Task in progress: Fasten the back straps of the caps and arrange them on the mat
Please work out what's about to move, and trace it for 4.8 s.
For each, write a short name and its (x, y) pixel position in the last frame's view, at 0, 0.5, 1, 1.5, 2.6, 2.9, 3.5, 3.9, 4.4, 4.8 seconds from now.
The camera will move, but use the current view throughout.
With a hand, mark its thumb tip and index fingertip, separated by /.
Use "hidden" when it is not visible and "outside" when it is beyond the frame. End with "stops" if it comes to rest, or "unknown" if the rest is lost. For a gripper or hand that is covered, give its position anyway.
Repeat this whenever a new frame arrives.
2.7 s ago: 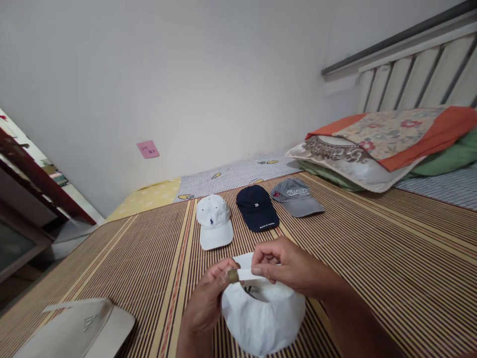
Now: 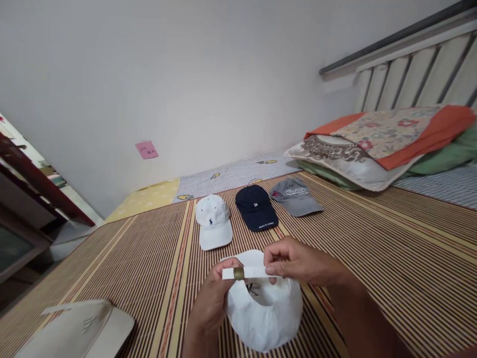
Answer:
left hand: (247, 272)/(239, 280) (251, 272)/(242, 282) (253, 275)/(246, 281) (223, 263)/(246, 263) (240, 276)/(243, 281) (241, 277)/(244, 277) (250, 283)/(250, 267) (246, 275)/(245, 264) (244, 273)/(236, 270) (243, 270)/(240, 267)
right hand: (264, 275)/(271, 282) (253, 280)/(262, 284) (251, 276)/(262, 282) (254, 274)/(264, 281) (253, 288)/(247, 272) (249, 285)/(239, 275) (249, 273)/(237, 265) (248, 275)/(237, 264) (246, 276)/(242, 265) (244, 274)/(241, 265)

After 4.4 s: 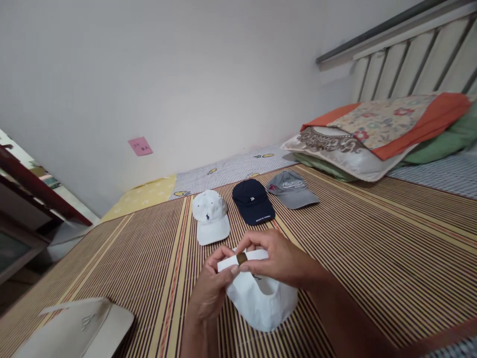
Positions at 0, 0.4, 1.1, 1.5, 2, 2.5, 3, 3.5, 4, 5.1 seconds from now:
white cap with CK logo: (262, 294) (265, 296) (261, 290) (262, 289) (264, 293) (264, 304) (283, 307) (265, 292) (253, 288) (255, 267)
left hand: (238, 268)/(231, 264) (238, 264)/(235, 262) (234, 258)/(232, 265) (235, 257)/(231, 268) (227, 266)/(228, 278) (215, 264)/(217, 271) (212, 285)/(223, 284) unknown
right hand: (241, 270)/(237, 259) (238, 268)/(236, 259) (254, 245)/(251, 250) (257, 248)/(256, 250) (270, 242)/(264, 238) (285, 266)/(277, 257) (295, 231)/(293, 239) (303, 227)/(280, 228) (272, 235)/(250, 246) (282, 209)/(248, 219)

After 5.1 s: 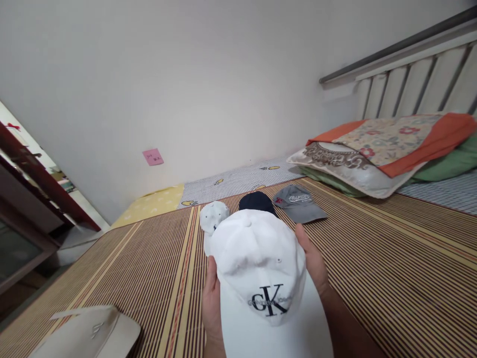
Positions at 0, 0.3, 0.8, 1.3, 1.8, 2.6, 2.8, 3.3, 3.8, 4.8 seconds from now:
white cap with CK logo: (265, 281) (267, 281) (268, 281) (269, 281) (275, 281) (264, 282) (262, 283) (261, 284) (277, 279) (332, 261)
left hand: (212, 258)/(236, 238) (210, 259)/(238, 234) (211, 255)/(233, 237) (214, 261)/(241, 240) (223, 252)/(239, 237) (213, 257)/(235, 241) (213, 256)/(237, 240) (219, 256)/(238, 243) (228, 260)/(243, 244) (282, 285)/(293, 276)
right hand: (291, 224)/(257, 232) (291, 221)/(262, 219) (294, 220)/(268, 216) (291, 222)/(263, 220) (295, 218)/(266, 217) (284, 221)/(256, 227) (282, 219)/(253, 228) (271, 231)/(267, 233) (289, 229)/(282, 225) (323, 224)/(316, 224)

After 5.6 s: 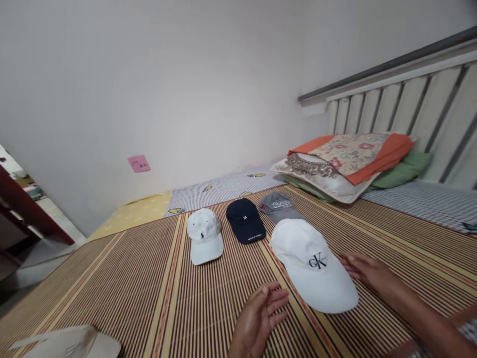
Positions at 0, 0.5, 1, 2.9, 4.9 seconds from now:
white cap with CK logo: (310, 262) (310, 262) (312, 262) (320, 266) (320, 266)
left hand: (266, 285)/(279, 285) (271, 287)/(282, 289) (290, 301)/(304, 298) unknown
right hand: (345, 255)/(342, 254) (347, 298)/(348, 280) (355, 284)/(349, 274) (383, 314)/(365, 300) unknown

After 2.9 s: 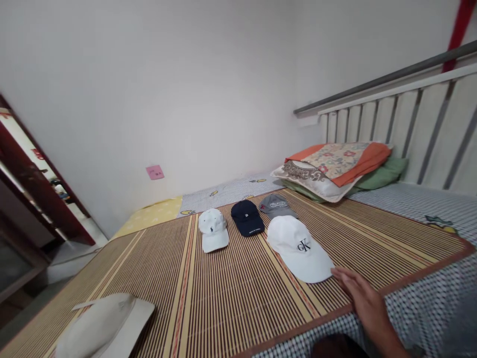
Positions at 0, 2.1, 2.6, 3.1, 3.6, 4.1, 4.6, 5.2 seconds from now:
beige cap: (104, 327) hidden hidden (212, 255) (240, 249) (243, 260) (248, 265) (250, 265)

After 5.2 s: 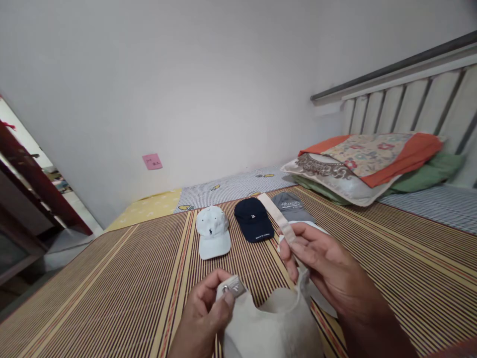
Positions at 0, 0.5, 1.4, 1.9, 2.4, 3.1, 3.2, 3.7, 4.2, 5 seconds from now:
beige cap: (270, 328) (272, 330) (258, 336) (259, 339) (260, 346) (268, 347) (269, 348) (264, 349) (264, 348) (266, 341)
left hand: (241, 288)/(236, 295) (239, 289)/(236, 292) (237, 292)/(233, 304) (239, 288)/(238, 300) (235, 288)/(239, 307) (244, 291)/(238, 319) (245, 290)/(238, 318) (244, 305)/(243, 316) (241, 284)/(240, 311) (243, 277)/(243, 299)
right hand: (289, 242)/(281, 242) (310, 236)/(302, 239) (257, 292)/(261, 303) (257, 286)/(264, 302) (258, 300)/(267, 313) (264, 303)/(275, 312) (261, 306)/(273, 314) (259, 306)/(270, 313) (252, 302)/(263, 315) (258, 277)/(247, 280)

